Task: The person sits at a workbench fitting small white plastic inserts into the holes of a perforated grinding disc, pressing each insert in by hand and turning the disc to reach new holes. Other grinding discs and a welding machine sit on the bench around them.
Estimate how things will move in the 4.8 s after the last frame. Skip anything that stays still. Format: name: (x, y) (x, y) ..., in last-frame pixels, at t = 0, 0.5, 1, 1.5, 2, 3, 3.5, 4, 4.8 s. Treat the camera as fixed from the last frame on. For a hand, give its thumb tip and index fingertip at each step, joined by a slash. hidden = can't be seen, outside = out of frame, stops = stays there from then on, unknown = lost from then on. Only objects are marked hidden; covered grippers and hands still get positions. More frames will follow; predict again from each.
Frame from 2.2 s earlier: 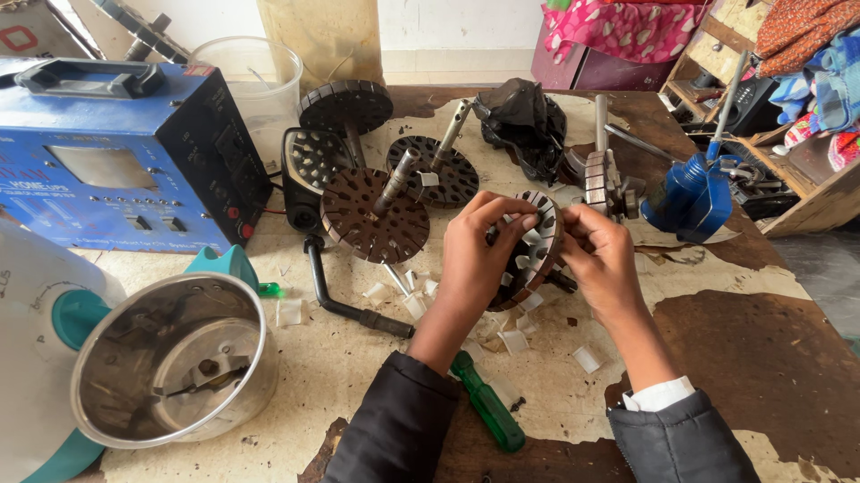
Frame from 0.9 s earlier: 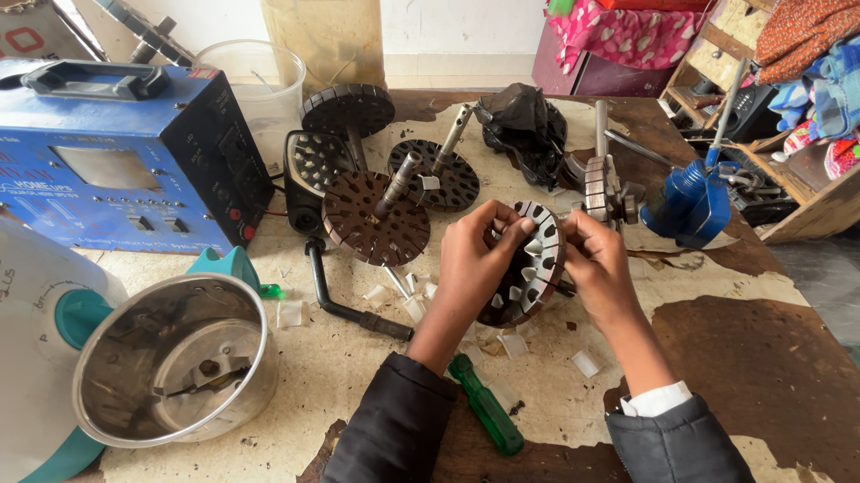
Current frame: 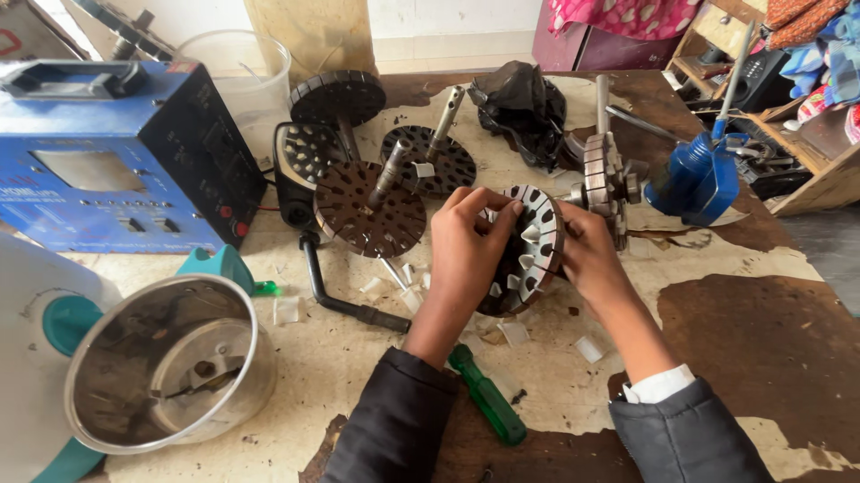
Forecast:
slotted silver metal disc with shaft: (520, 251) (524, 248) (531, 249) (537, 252) (538, 253) (534, 253) (536, 246) stops
left hand: (517, 206)/(506, 205) (516, 203)/(512, 199) (523, 205)/(519, 198) (531, 203)/(521, 206) (561, 219)/(536, 204) (516, 202)/(502, 214) (539, 208)/(523, 201) (528, 206)/(523, 202) (566, 217)/(529, 204)
right hand: (543, 223)/(528, 205) (546, 223)/(532, 203) (543, 220)/(534, 204) (549, 223)/(544, 209) (542, 216)/(546, 204) (537, 228)/(534, 207) (550, 219)/(550, 195) (547, 222)/(545, 189) (555, 222)/(547, 212)

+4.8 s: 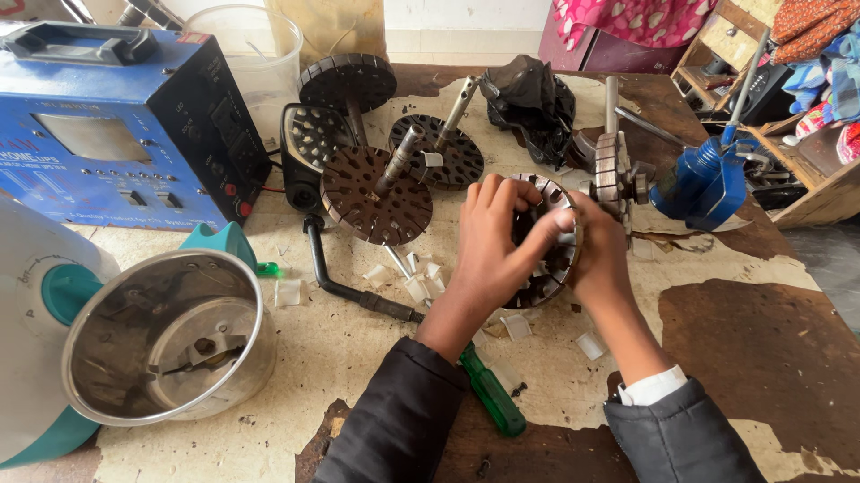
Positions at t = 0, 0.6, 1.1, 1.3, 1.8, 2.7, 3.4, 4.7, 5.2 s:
slotted silver metal disc with shaft: (540, 241) (532, 211) (534, 201) (533, 198) (530, 203) (536, 204) (531, 196) (535, 193) (536, 187)
left hand: (570, 216)/(533, 201) (540, 201)/(535, 192) (548, 210)/(541, 180) (537, 203)/(540, 170) (524, 200)/(532, 184) (528, 205)/(535, 196) (525, 202)/(528, 190) (524, 203)/(526, 197) (545, 221)/(525, 187)
right hand: (557, 221)/(550, 210) (552, 213)/(548, 197) (554, 211)/(556, 198) (554, 207)/(554, 195) (549, 211)/(548, 200) (559, 218)/(554, 217) (541, 225)/(536, 211) (544, 226)/(547, 220) (537, 231)/(551, 204)

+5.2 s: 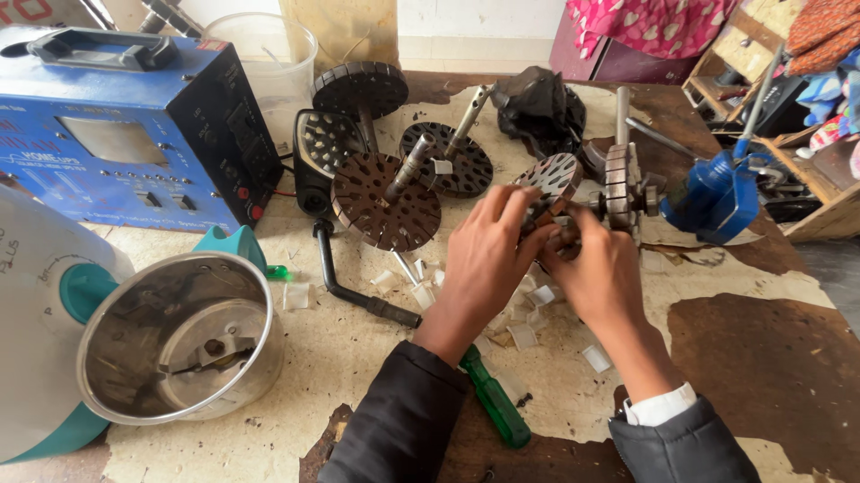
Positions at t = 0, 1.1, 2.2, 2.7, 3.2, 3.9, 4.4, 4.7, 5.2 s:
slotted silver metal disc with shaft: (544, 196) (542, 174) (540, 188) (537, 193) (535, 193) stops
left hand: (553, 230)/(533, 196) (501, 204)/(522, 176) (521, 202)/(524, 194) (522, 207)/(519, 204) (522, 218)/(522, 207) (520, 210)/(517, 222) (514, 198)/(511, 211) (516, 207)/(514, 207) (513, 212)/(487, 235)
right hand: (545, 239)/(559, 213) (536, 199)/(534, 185) (543, 219)/(538, 214) (551, 219)/(539, 214) (543, 216)/(534, 220) (548, 217)/(540, 228) (554, 216)/(540, 229) (560, 216)/(544, 221) (542, 225)/(527, 229)

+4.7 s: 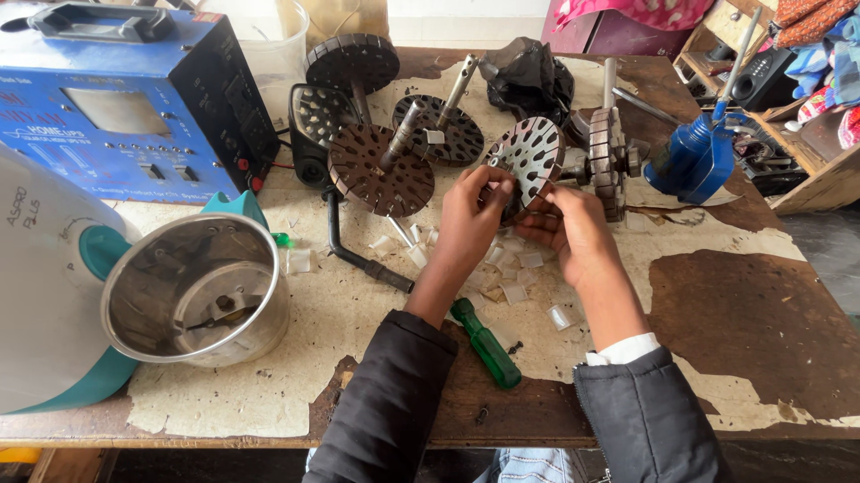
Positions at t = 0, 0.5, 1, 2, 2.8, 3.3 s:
left hand: (508, 180)/(506, 180) (505, 185)/(480, 209) (506, 201)/(498, 204) (491, 192)/(481, 187) (512, 189)/(510, 193) (515, 193)/(513, 192)
right hand: (551, 188)/(536, 194) (534, 198)/(519, 203) (527, 214)/(518, 208) (539, 211)/(542, 185) (551, 188)/(538, 179) (539, 196)/(529, 177)

